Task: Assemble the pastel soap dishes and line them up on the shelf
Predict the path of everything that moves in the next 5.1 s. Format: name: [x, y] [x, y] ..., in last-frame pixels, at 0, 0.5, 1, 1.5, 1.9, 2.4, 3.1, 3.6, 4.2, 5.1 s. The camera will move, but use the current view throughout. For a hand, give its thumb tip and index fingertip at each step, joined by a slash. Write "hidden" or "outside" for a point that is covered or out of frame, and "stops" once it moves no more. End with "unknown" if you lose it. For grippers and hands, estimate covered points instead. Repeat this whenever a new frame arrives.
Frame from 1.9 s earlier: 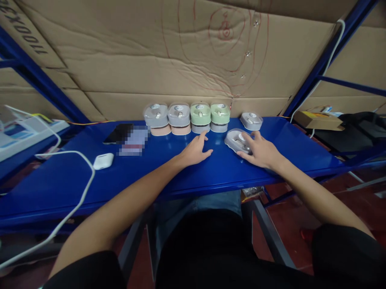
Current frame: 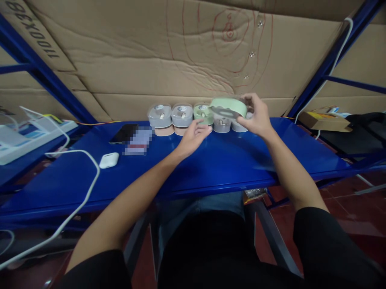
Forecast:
green soap dish: [228, 108] [217, 146] [219, 150] [214, 137] [201, 139] [214, 142] [223, 149] [220, 148] [260, 106] [259, 115]
clear soap dish lid: [219, 120] [217, 139] [239, 129] [241, 133] [237, 139] [239, 138] [223, 142] [220, 144] [260, 103] [259, 110]
cream soap dish base: [226, 113] [223, 132] [219, 156] [219, 156] [219, 156] [219, 156] [219, 156] hidden hidden hidden
left hand: [211, 128]/[206, 120] [217, 153]/[213, 130] [217, 161]/[221, 141] [212, 139]/[209, 141] [201, 146]/[193, 144] [211, 154]/[204, 146] [222, 162]/[213, 128] [221, 162]/[214, 135] [218, 152]/[213, 132] [215, 152]/[215, 139]
right hand: [230, 117]/[234, 97] [222, 158]/[212, 136] [232, 140]/[230, 131] [237, 143]/[237, 133] [237, 151]/[233, 136] [238, 152]/[232, 134] [223, 155]/[215, 133] unknown

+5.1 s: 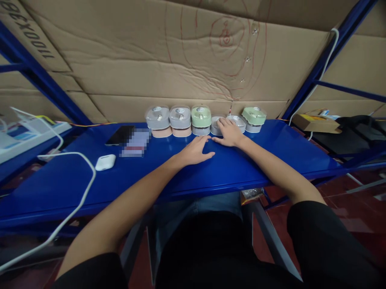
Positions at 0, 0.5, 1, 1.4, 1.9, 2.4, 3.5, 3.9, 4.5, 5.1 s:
grey soap dish: [217, 127] [219, 133] [228, 145] [218, 149] [217, 148] [208, 139] [219, 149] stops
clear soap dish lid: [217, 122] [219, 128] [227, 137] [218, 143] [232, 132] [234, 139] [236, 139] [228, 131] [222, 139] [217, 146]
cream soap dish base: hidden hidden [230, 154] [222, 156] [222, 156] [222, 156] [222, 156] [222, 156] [222, 156] [225, 160]
left hand: [213, 153]/[212, 140] [213, 150]/[212, 136] [214, 149]/[214, 138] [213, 160]/[213, 134] [213, 160]/[215, 138] [205, 142]/[203, 143] [215, 162]/[214, 148] [216, 160]/[214, 133] [217, 163]/[213, 131] [215, 165]/[212, 130]
right hand: [211, 137]/[215, 124] [213, 141]/[214, 128] [214, 137]/[223, 128] [219, 156]/[210, 133] [226, 144]/[224, 131] [234, 151]/[232, 135] [234, 151]/[233, 137] [226, 145]/[221, 123] [224, 153]/[214, 130] [216, 160]/[205, 140]

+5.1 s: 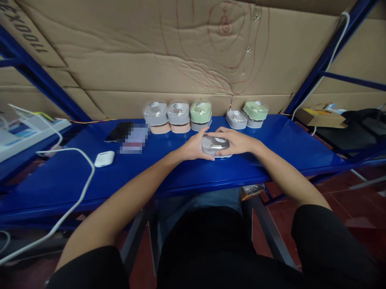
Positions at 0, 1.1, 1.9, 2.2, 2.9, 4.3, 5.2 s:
grey soap dish: [216, 146] [239, 105] [235, 112] [239, 112] stops
clear soap dish lid: [215, 142] [240, 101] [235, 107] [239, 107] stops
green soap dish: [201, 112] [201, 112] [201, 112] [199, 113] [212, 110] [214, 145] [199, 134]
clear soap dish lid: [201, 107] [201, 107] [201, 107] [198, 108] hidden hidden [229, 134]
cream soap dish base: hidden hidden hidden hidden [210, 117] [213, 152] [213, 152]
left hand: [215, 161]/[211, 126] [206, 134]/[200, 116] [208, 140]/[206, 126] [198, 128]/[198, 123] [197, 114]/[195, 114] [212, 155]/[212, 148] [201, 142]/[193, 141]
right hand: [216, 156]/[204, 136] [233, 111]/[244, 98] [229, 112]/[239, 100] [202, 130]/[197, 107] [218, 118]/[218, 99] unknown

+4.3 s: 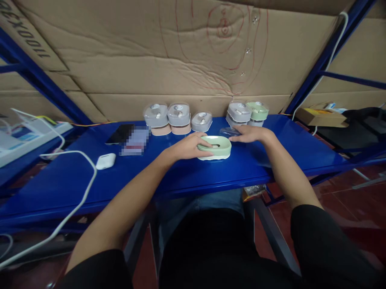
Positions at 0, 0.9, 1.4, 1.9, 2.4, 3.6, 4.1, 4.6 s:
green soap dish: [215, 146] [200, 135] [217, 148] [216, 146] [213, 142] [218, 126] [215, 121] [216, 122]
clear soap dish lid: hidden [229, 135] [230, 131] [215, 139] [214, 138] [218, 122] [215, 117] [217, 117]
cream soap dish base: [215, 157] [215, 157] [215, 157] [215, 157] [222, 152] hidden hidden hidden
grey soap dish: [201, 123] [201, 123] [201, 123] [201, 123] [201, 123] [203, 136] [201, 137] [202, 146]
clear soap dish lid: [201, 118] [201, 118] [201, 118] [201, 118] [201, 118] [203, 132] [201, 133] [203, 142]
left hand: [213, 156]/[212, 149] [201, 143]/[194, 142] [214, 163]/[214, 137] [215, 158]/[208, 126] [215, 152]/[209, 127] [211, 142]/[200, 129] [204, 147]/[199, 132] [203, 159]/[202, 132]

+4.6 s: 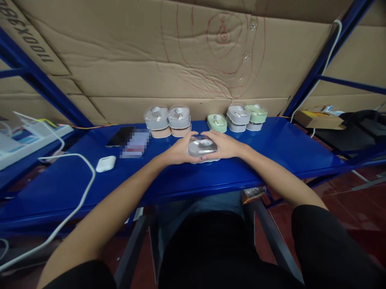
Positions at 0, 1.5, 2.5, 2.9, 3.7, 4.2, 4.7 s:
grey soap dish: [203, 149] [203, 144] [208, 151] [206, 149] [216, 115] stops
clear soap dish lid: [203, 144] [228, 139] [208, 146] [206, 146] [215, 110] stops
grey soap dish: [179, 117] [179, 117] [179, 117] [179, 117] [179, 117] [180, 117] [188, 118]
clear soap dish lid: [179, 112] [179, 112] [179, 112] [179, 112] [179, 112] [178, 112] [188, 112]
left hand: [203, 161]/[202, 135] [202, 158]/[197, 149] [208, 165]/[201, 130] [204, 162]/[202, 136] [195, 139]/[191, 128] [182, 128]/[178, 123] [181, 120]/[170, 119]
right hand: [201, 161]/[197, 136] [227, 152]/[225, 135] [207, 162]/[203, 138] [210, 164]/[201, 136] [210, 116]/[221, 109] [185, 131]/[180, 107] [197, 128]/[189, 113]

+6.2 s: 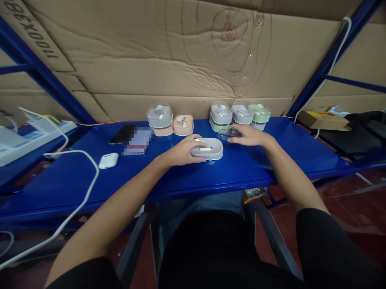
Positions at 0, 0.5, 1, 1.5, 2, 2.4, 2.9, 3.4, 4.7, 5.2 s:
grey soap dish: [207, 149] [201, 137] [194, 137] [212, 153] [213, 150] [210, 148] [209, 145] [206, 138] [202, 124] [202, 124]
clear soap dish lid: [230, 134] [232, 139] [232, 139] [232, 138] [217, 140] [210, 144] [208, 141] [206, 134] [202, 120] [202, 120]
peach soap dish: [183, 125] [183, 125] [183, 125] [183, 125] [183, 125] [183, 125] [183, 125] [183, 126] [212, 153] [211, 150]
clear soap dish lid: [183, 120] [183, 120] [183, 120] [183, 120] [183, 120] [183, 120] [183, 120] [184, 120] [208, 146] [232, 133]
left hand: [205, 161]/[209, 147] [200, 142]/[198, 143] [196, 144]/[186, 144] [209, 165]/[209, 148] [212, 164]/[204, 130] [211, 162]/[203, 131] [203, 154]/[199, 130] [189, 140]/[190, 124] [208, 162]/[209, 135] [208, 160]/[212, 146]
right hand: [225, 142]/[225, 132] [232, 150]/[228, 134] [231, 150]/[227, 134] [230, 150]/[227, 134] [217, 155]/[210, 132] [208, 160]/[201, 137] [211, 158]/[205, 133] [207, 148]/[210, 130] [206, 162]/[197, 133] [228, 144]/[224, 124]

